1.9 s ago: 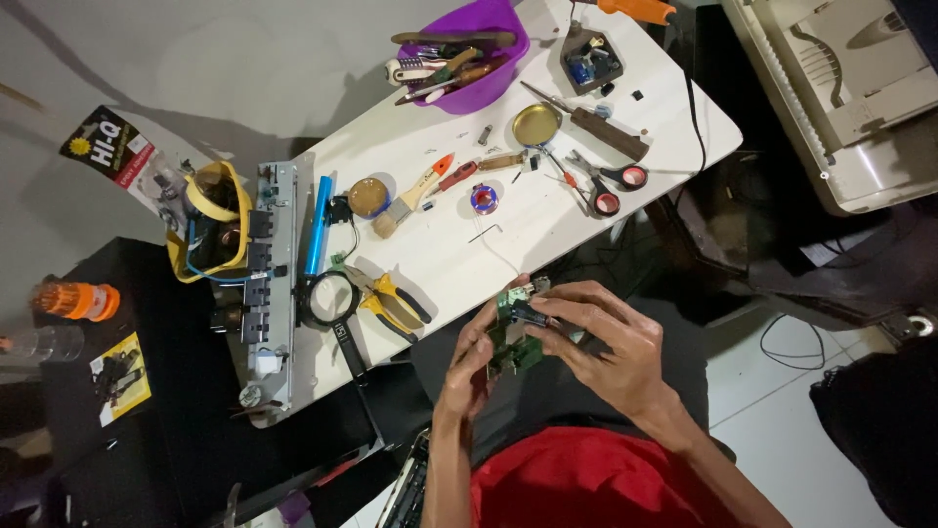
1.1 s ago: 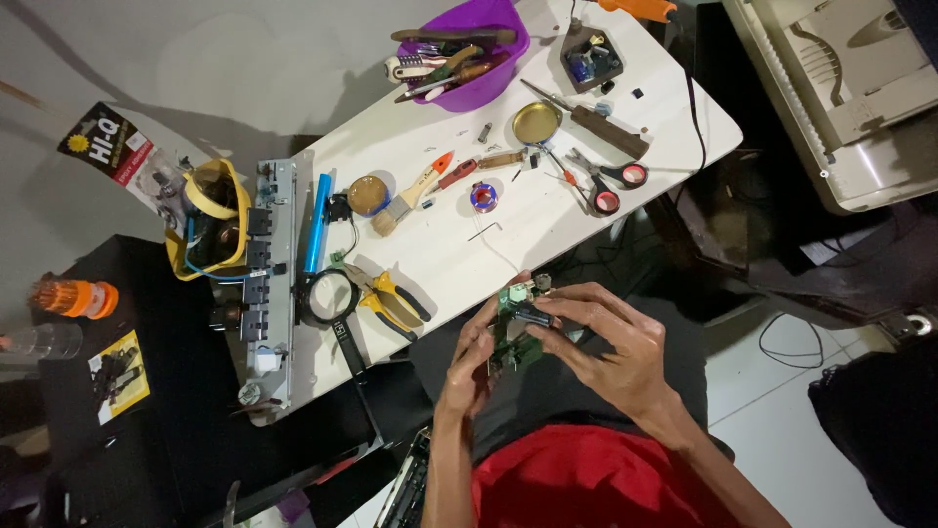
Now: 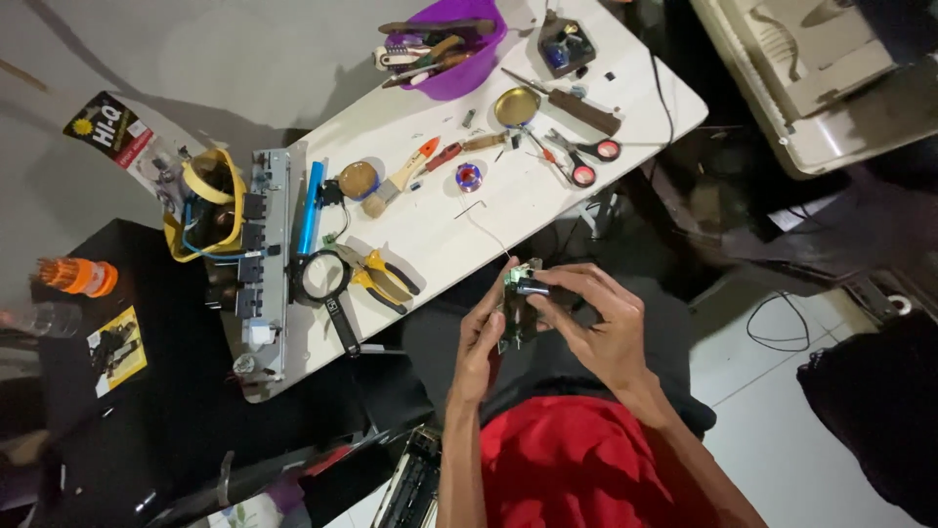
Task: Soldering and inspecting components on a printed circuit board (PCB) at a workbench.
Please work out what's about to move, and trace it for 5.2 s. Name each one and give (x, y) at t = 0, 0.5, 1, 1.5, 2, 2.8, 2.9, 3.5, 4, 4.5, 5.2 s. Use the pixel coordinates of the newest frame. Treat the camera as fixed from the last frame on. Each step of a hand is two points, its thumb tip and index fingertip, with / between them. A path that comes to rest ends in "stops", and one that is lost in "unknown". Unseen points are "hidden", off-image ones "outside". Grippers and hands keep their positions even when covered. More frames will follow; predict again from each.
green printed circuit board: (516, 308) (519, 325) (527, 322) (530, 307) (534, 307) (538, 303) (537, 306) (534, 308) (534, 308) (532, 312) (523, 312)
black cylindrical capacitor: (533, 287) (542, 310) (548, 305) (553, 301) (564, 294) (564, 291) (563, 294) (564, 295) (562, 297) (562, 299) (553, 299)
left hand: (495, 311)/(511, 262) (498, 327)/(519, 279) (506, 322)/(526, 275) (537, 329)/(529, 272) (558, 329)/(540, 268) (557, 323)/(550, 266) (557, 325)/(552, 269) (550, 325)/(549, 270) (550, 329)/(547, 273) (548, 333)/(545, 278) (536, 328)/(533, 277)
right hand: (532, 296)/(540, 274) (541, 314)/(549, 293) (547, 312)/(555, 290) (556, 302)/(553, 286) (562, 298)/(563, 281) (564, 304)/(568, 284) (566, 305)/(568, 288) (561, 306)/(562, 285) (565, 306)/(558, 288) (567, 307)/(558, 293) (556, 306)/(554, 279)

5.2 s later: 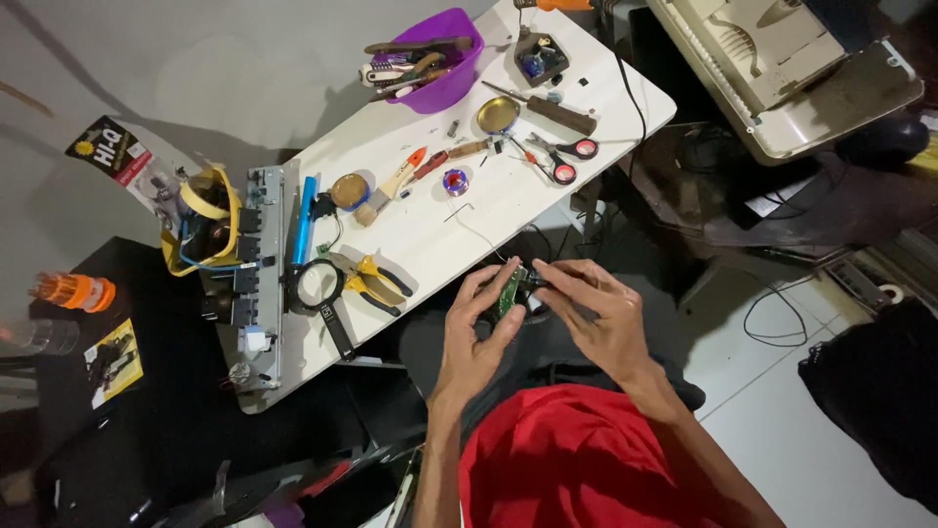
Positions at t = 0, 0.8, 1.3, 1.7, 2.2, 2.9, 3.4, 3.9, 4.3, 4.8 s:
right hand: (542, 287)/(538, 260) (541, 288)/(541, 270) (538, 290)/(535, 271) (539, 298)/(537, 280) (544, 288)/(544, 273) (544, 293)/(542, 275) (541, 289)/(543, 272) (542, 292)/(542, 270) (542, 289)/(537, 276) (534, 301)/(528, 280)

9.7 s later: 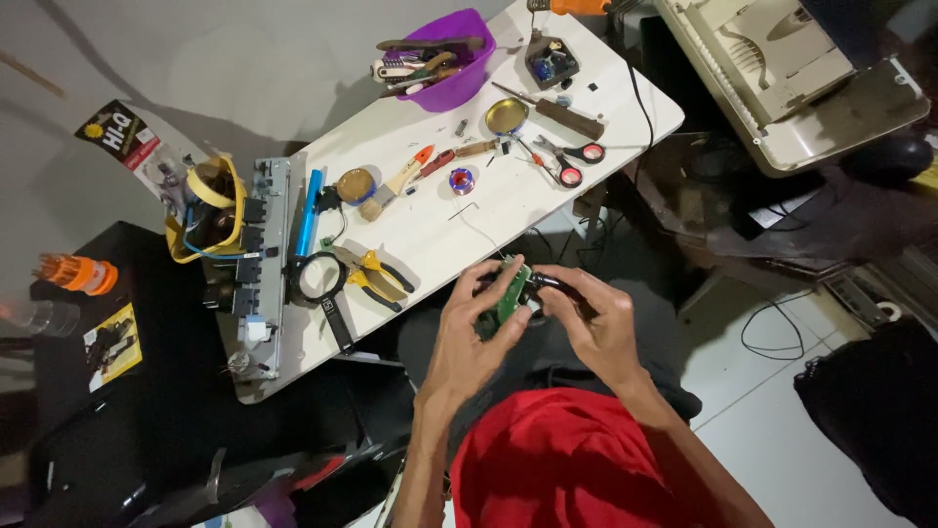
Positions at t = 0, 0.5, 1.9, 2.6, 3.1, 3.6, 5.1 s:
green printed circuit board: (511, 293) (495, 208) (504, 182) (502, 177) (499, 179) stops
black cylindrical capacitor: (548, 282) (532, 204) hidden hidden hidden hidden hidden
left hand: (528, 312)/(521, 258) (518, 228)/(496, 180) (524, 202)/(511, 148) (524, 198)/(505, 144) (524, 197)/(511, 154) stops
right hand: (545, 289)/(537, 269) (531, 214)/(524, 196) (538, 179)/(540, 177) (535, 178)/(530, 183) (533, 179)/(529, 183) (527, 192)/(527, 176) (531, 179)/(529, 183)

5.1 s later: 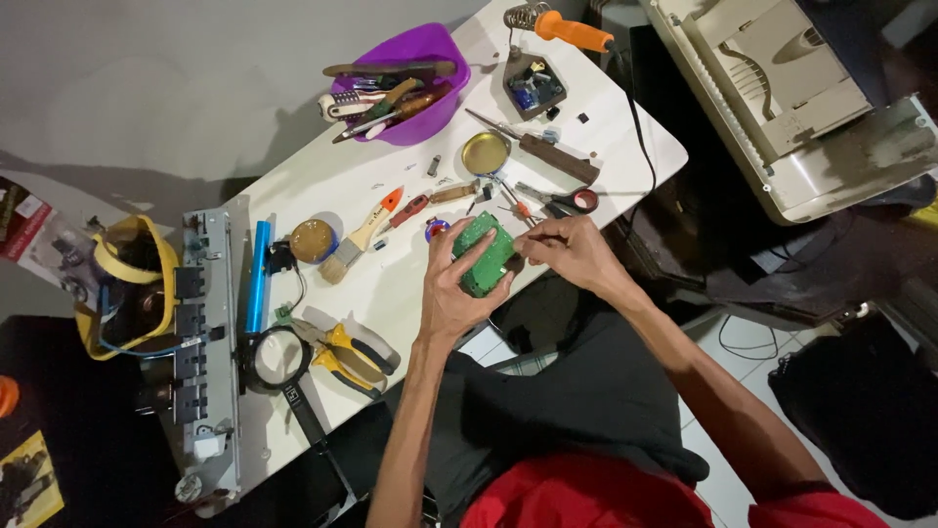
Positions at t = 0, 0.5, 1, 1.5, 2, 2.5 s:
right hand: (521, 245)/(519, 246) (524, 244)/(513, 243) (516, 261)/(518, 241) stops

